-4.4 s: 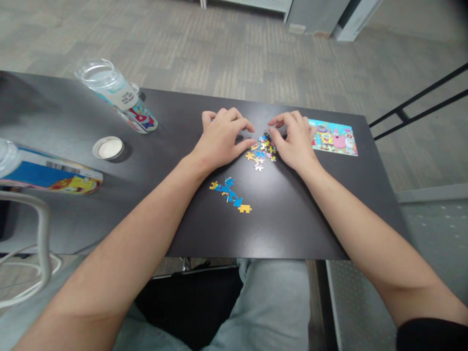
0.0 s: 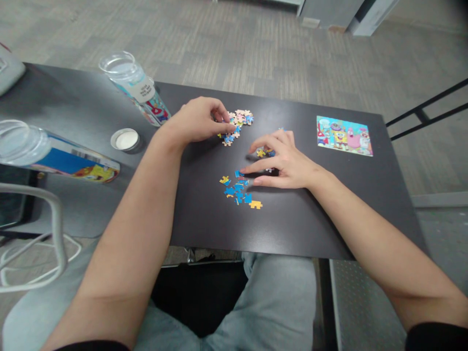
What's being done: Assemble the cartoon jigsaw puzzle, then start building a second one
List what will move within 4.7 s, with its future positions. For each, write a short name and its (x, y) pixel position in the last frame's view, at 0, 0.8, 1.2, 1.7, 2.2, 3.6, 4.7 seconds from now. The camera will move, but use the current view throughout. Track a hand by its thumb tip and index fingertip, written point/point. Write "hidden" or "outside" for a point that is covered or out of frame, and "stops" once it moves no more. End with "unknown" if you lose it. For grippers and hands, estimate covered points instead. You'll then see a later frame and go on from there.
blue puzzle piece: hidden (240, 158) (241, 167) stops
left hand: (238, 135)/(225, 127) (238, 146)/(228, 145) (233, 140)/(226, 134) (235, 144)/(230, 136) (238, 154)/(232, 145) (234, 151)/(228, 143) (240, 134)/(239, 128)
right hand: (248, 186)/(241, 172) (253, 158)/(245, 146) (247, 185)/(241, 170) (249, 175)/(238, 155) (251, 174)/(239, 153) (252, 169)/(241, 153) (257, 144)/(254, 148)

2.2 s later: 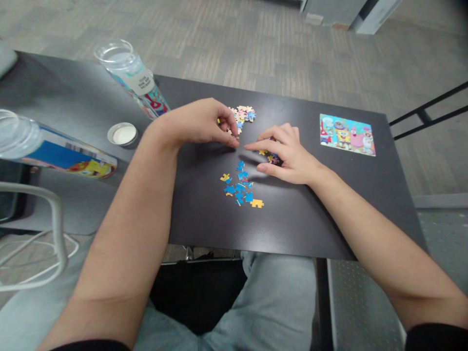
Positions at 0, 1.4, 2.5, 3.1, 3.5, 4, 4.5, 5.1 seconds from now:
yellow puzzle piece: hidden hidden hidden hidden hidden (247, 137) (238, 160) (238, 160)
left hand: (239, 151)/(233, 141) (235, 147)/(229, 139) (241, 131)/(240, 124) (253, 128)/(253, 124) (245, 133)/(241, 127) (250, 142)/(245, 136) (252, 137)/(244, 131) (254, 124)/(251, 117)
right hand: (252, 172)/(240, 150) (254, 166)/(242, 150) (258, 141)/(255, 145) (267, 134)/(262, 131) (255, 143)/(254, 135) (259, 137)/(260, 128) (261, 136)/(259, 128) (262, 137)/(257, 135)

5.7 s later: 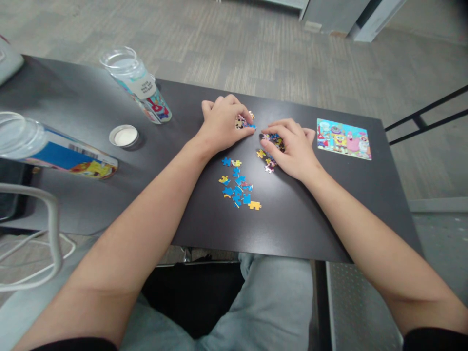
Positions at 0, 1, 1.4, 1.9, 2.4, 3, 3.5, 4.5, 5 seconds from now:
white patterned puzzle piece: hidden hidden hidden hidden hidden (248, 140) (240, 151) (238, 165) (237, 173)
left hand: (251, 131)/(251, 126) (256, 129)/(245, 126) (249, 130)/(248, 128) (246, 126)/(244, 122) (256, 140)/(256, 130) (250, 144)/(246, 138) (241, 114)/(238, 115) (222, 101)/(225, 108) (229, 131)/(230, 120)
right hand: (263, 140)/(259, 135) (270, 140)/(258, 136) (267, 143)/(258, 136) (266, 143)/(256, 137) (268, 138)/(259, 132) (268, 136)/(259, 131) (248, 163)/(241, 155) (238, 175)/(223, 163) (248, 128)/(243, 119)

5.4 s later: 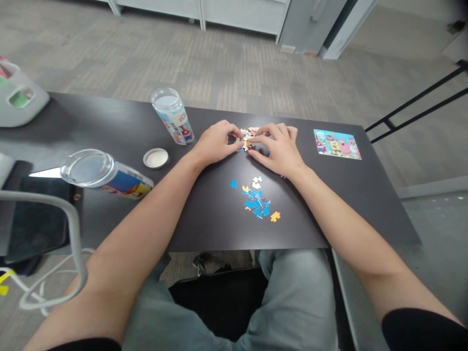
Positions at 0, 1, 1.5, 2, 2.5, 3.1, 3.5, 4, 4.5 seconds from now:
red and white puzzle piece: (248, 147) (255, 154) (262, 155) (253, 172) (250, 179) stops
yellow-green puzzle piece: hidden hidden hidden hidden hidden (237, 143) (239, 147) (241, 164) (240, 167)
left hand: (239, 145)/(241, 139) (240, 144)/(243, 136) (243, 134)/(243, 128) (250, 140)/(244, 137) (257, 152)/(251, 144) (241, 148)/(239, 141) (239, 148)/(235, 144) (248, 165)/(240, 154) (242, 154)/(238, 148)
right hand: (250, 150)/(247, 145) (262, 143)/(255, 144) (259, 150)/(264, 135) (246, 168)/(249, 145) (252, 147)/(256, 150) (258, 152)/(263, 145) (267, 142)/(270, 137) (263, 144)/(263, 137) (255, 152)/(252, 146)

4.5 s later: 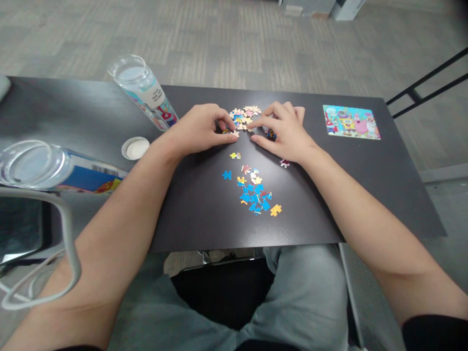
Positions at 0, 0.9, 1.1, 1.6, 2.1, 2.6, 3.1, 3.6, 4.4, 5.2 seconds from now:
yellow-green puzzle piece: (235, 156) (235, 156) (231, 166) (229, 167) (229, 167) hidden hidden hidden hidden hidden
pale multicolored puzzle piece: (235, 135) (239, 147) (238, 164) (237, 166) (237, 166) hidden hidden hidden hidden hidden
pink and yellow puzzle piece: (249, 128) (250, 135) (251, 137) (254, 141) hidden hidden hidden hidden hidden hidden
blue and yellow puzzle piece: hidden hidden hidden (229, 132) (233, 164) (233, 164) (233, 164) (233, 164) (233, 164) hidden
blue puzzle piece: hidden hidden hidden hidden hidden hidden (242, 131) (243, 141) (244, 154) hidden
blue and white puzzle piece: hidden hidden hidden hidden hidden hidden (234, 124) (233, 124) (236, 159) (236, 159)
left hand: (237, 141)/(232, 134) (241, 149)/(233, 138) (237, 163)/(234, 140) (233, 129)/(221, 123) (237, 135)/(224, 129) (237, 146)/(230, 131) (235, 132)/(237, 124) (238, 132)/(234, 124) (236, 131)/(228, 129) (235, 126)/(223, 121)
right hand: (252, 138)/(248, 130) (253, 136)/(256, 135) (255, 138)/(256, 136) (253, 132)/(254, 127) (267, 120)/(271, 115) (253, 133)/(252, 126) (246, 143)/(243, 138) (248, 144)/(242, 135) (247, 148)/(246, 149) (248, 137)/(244, 128)

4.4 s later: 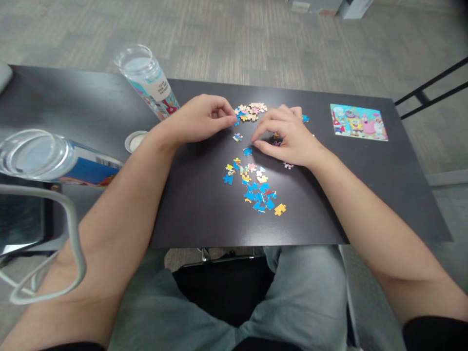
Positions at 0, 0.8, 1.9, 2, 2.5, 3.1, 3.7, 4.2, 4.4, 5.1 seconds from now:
blue and orange puzzle piece: hidden hidden (232, 109) (227, 104) (246, 136) hidden hidden hidden hidden hidden
blue and pink puzzle piece: hidden hidden hidden hidden hidden (239, 117) (242, 118) (245, 122) (244, 145) hidden
left hand: (241, 128)/(232, 125) (240, 122)/(228, 117) (230, 108)/(229, 112) (227, 102)/(226, 108) (245, 117)/(235, 121) (241, 120)/(238, 113) (243, 123)/(237, 120) (249, 129)/(238, 124) (247, 133)/(239, 129) (245, 134)/(247, 126)
right hand: (252, 145)/(250, 147) (253, 134)/(249, 125) (269, 129)/(270, 138) (272, 122)/(269, 131) (266, 125)/(265, 126) (269, 124)/(266, 139) (262, 131)/(261, 136) (262, 130)/(258, 130) (262, 129)/(257, 127) (267, 126)/(268, 139)

